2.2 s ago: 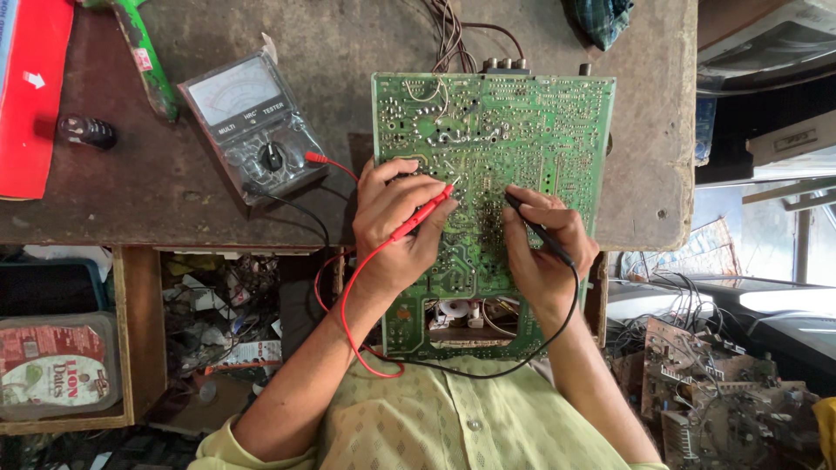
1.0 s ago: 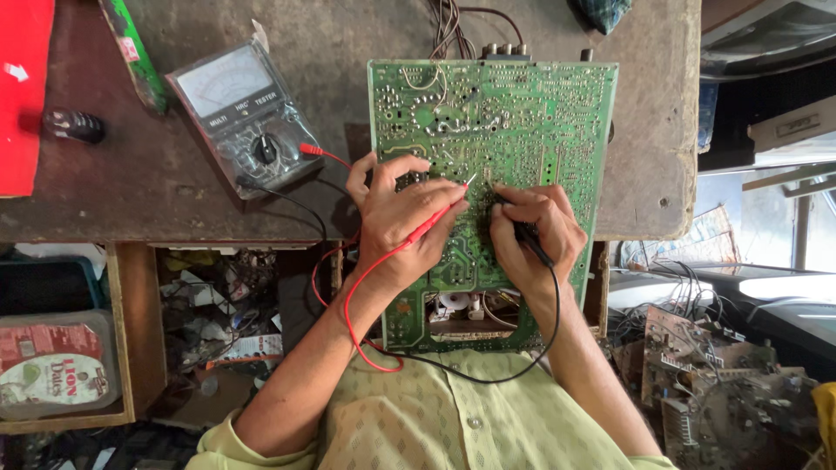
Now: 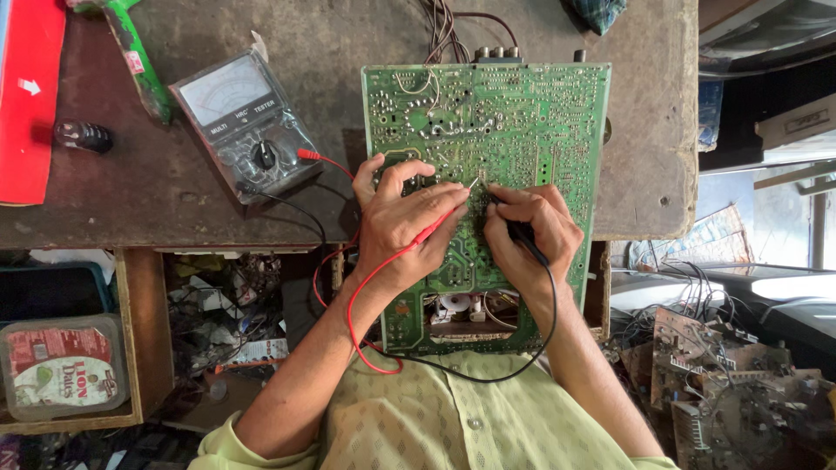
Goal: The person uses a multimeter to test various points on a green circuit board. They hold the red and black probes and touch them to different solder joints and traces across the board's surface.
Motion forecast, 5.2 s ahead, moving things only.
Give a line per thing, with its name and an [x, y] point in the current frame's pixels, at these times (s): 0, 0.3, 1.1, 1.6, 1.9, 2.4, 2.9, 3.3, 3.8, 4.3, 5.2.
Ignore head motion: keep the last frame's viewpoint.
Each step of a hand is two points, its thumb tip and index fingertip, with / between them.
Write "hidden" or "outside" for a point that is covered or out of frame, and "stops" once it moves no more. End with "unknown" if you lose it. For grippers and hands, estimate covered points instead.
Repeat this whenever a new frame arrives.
red multimeter probe: [439, 219] [439, 221] [440, 220] [434, 217] [432, 212] [433, 212] [434, 214] [428, 208] [393, 195] [402, 208] [402, 210]
black multimeter probe: [516, 228] [512, 219] [521, 231] [541, 210] [533, 204] [538, 204] [541, 205] [541, 207] [542, 205] [502, 217] [503, 214]
left hand: [463, 210]/[466, 193] [461, 211]/[464, 195] [464, 209]/[467, 191] [458, 206]/[461, 189] [456, 201]/[456, 185] [458, 201]/[460, 186] [459, 206]/[461, 189] [455, 200]/[450, 181] [425, 182]/[410, 169] [429, 195]/[424, 186] [428, 192]/[426, 185]
right hand: [495, 205]/[504, 209] [493, 203]/[503, 205] [502, 207]/[511, 212] [513, 194]/[532, 192] [505, 192]/[521, 192] [510, 192]/[526, 196] [508, 190]/[518, 193] [501, 197]/[519, 192] [518, 195]/[521, 175] [482, 198]/[496, 206] [482, 195]/[493, 199]

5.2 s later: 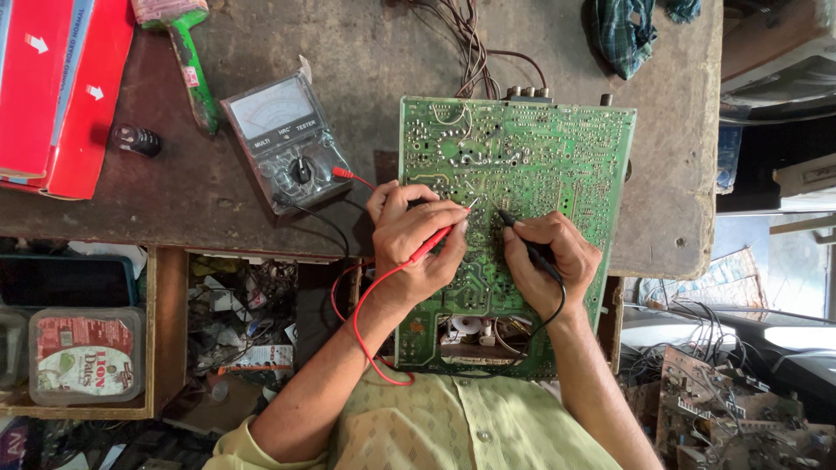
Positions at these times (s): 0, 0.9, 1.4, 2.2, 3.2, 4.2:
red multimeter probe: [438, 236] [395, 245] [399, 245] [422, 248] [423, 243] [402, 254]
black multimeter probe: [530, 247] [486, 258] [487, 257] [539, 211] [527, 209] [515, 219]
left hand: [462, 221]/[462, 215] [419, 235]/[416, 227] [422, 232]/[419, 224] [449, 235]/[450, 224] [443, 231]/[445, 217] [419, 239]/[421, 230]
right hand: [511, 227]/[522, 232] [471, 240]/[477, 242] [470, 241]/[476, 240] [510, 205]/[533, 200] [495, 205]/[518, 203] [480, 212]/[501, 213]

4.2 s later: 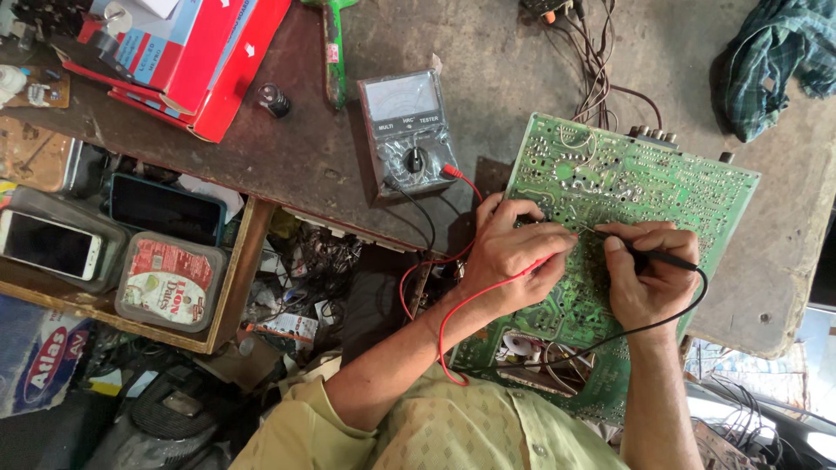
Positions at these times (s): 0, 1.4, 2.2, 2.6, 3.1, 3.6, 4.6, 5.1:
red multimeter probe: [541, 261] [565, 256] [556, 257] stops
black multimeter probe: [653, 255] [638, 286] [625, 286] [644, 292] [636, 290] [632, 284] [627, 293] [626, 292]
left hand: [560, 251]/[571, 243] [589, 248]/[594, 244] [575, 252]/[582, 244] [579, 243]/[585, 236] stops
right hand: [613, 240]/[641, 245] [618, 257]/[634, 276] [605, 262]/[622, 278] [620, 261]/[640, 278] [611, 250]/[630, 268] [612, 253]/[629, 267] [608, 260]/[624, 276] [611, 256]/[629, 275]

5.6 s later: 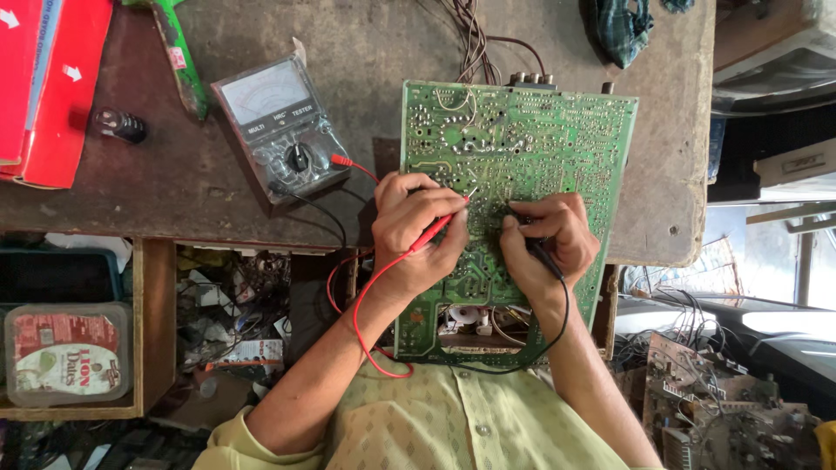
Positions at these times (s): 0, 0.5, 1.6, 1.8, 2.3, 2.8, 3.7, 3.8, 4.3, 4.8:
black multimeter probe: [534, 244] [531, 242] [525, 239] [555, 205] [547, 198] [546, 198] [527, 235] [526, 236] [517, 241] [548, 195]
left hand: [461, 210]/[460, 203] [469, 211]/[468, 207] [448, 218]/[443, 217] [451, 217]/[446, 216] [448, 214]/[445, 210] [450, 208]/[445, 204] [459, 213]/[456, 209] [456, 216]/[454, 212] [447, 225]/[445, 217] [464, 228]/[463, 220]
right hand: [506, 216]/[523, 229] [509, 210]/[527, 229] [498, 215]/[516, 222] [532, 194]/[544, 187] [515, 193]/[539, 187] [512, 193]/[536, 191] [499, 213]/[524, 228] [496, 215]/[519, 229] [490, 219]/[513, 233] [516, 188]/[536, 185]

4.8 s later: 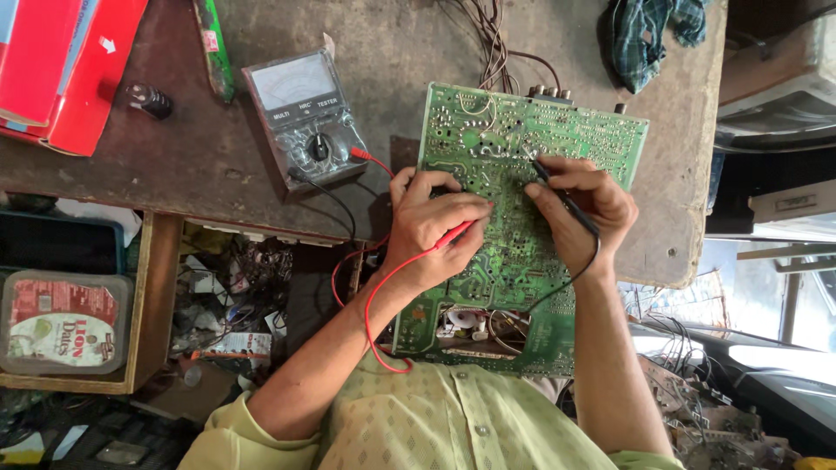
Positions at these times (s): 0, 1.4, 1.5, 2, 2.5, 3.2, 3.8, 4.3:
black multimeter probe: [566, 197] [553, 197] [550, 196] [547, 198] [549, 200] [555, 229] [542, 233] [532, 236]
left hand: [484, 221]/[485, 212] [470, 213]/[471, 206] [467, 215]/[469, 206] [464, 216]/[464, 209] [465, 214]/[467, 207] [482, 205]/[482, 199] [482, 208]/[480, 204] [471, 214]/[471, 207]
right hand: [535, 188]/[555, 186] [513, 193]/[534, 190] [511, 193]/[532, 190] [507, 197]/[529, 192] [508, 196]/[531, 193] [528, 207]/[551, 221] [514, 214]/[533, 222] [504, 217]/[525, 225]

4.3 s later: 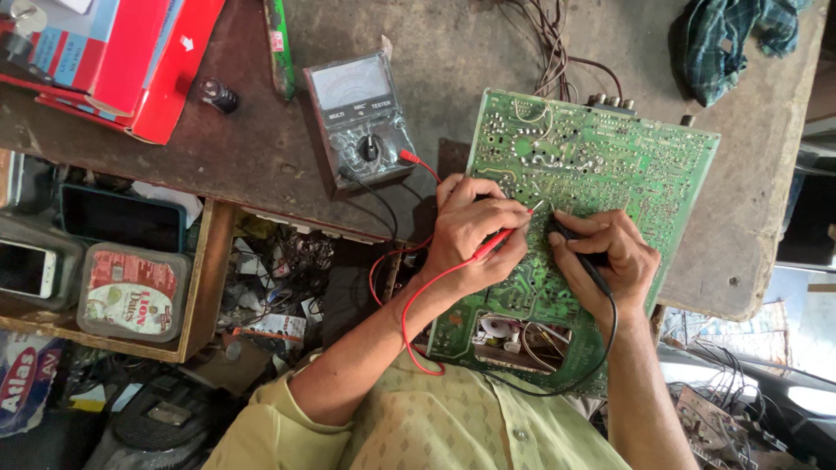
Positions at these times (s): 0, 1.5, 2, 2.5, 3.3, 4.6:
red multimeter probe: [500, 236] [513, 238] [509, 238] [508, 238] [588, 186] [609, 145]
black multimeter probe: [581, 257] [605, 240] [600, 240] [598, 240] [707, 238] [653, 234]
left hand: [520, 230]/[521, 224] [533, 231]/[533, 225] [527, 233]/[529, 225] [526, 234]/[529, 224] [632, 187]/[622, 159] [655, 157]/[626, 147]
right hand: [553, 234]/[576, 245] [566, 222]/[586, 230] [563, 224]/[583, 230] [562, 224]/[583, 230] [677, 212]/[692, 209] [640, 213]/[653, 204]

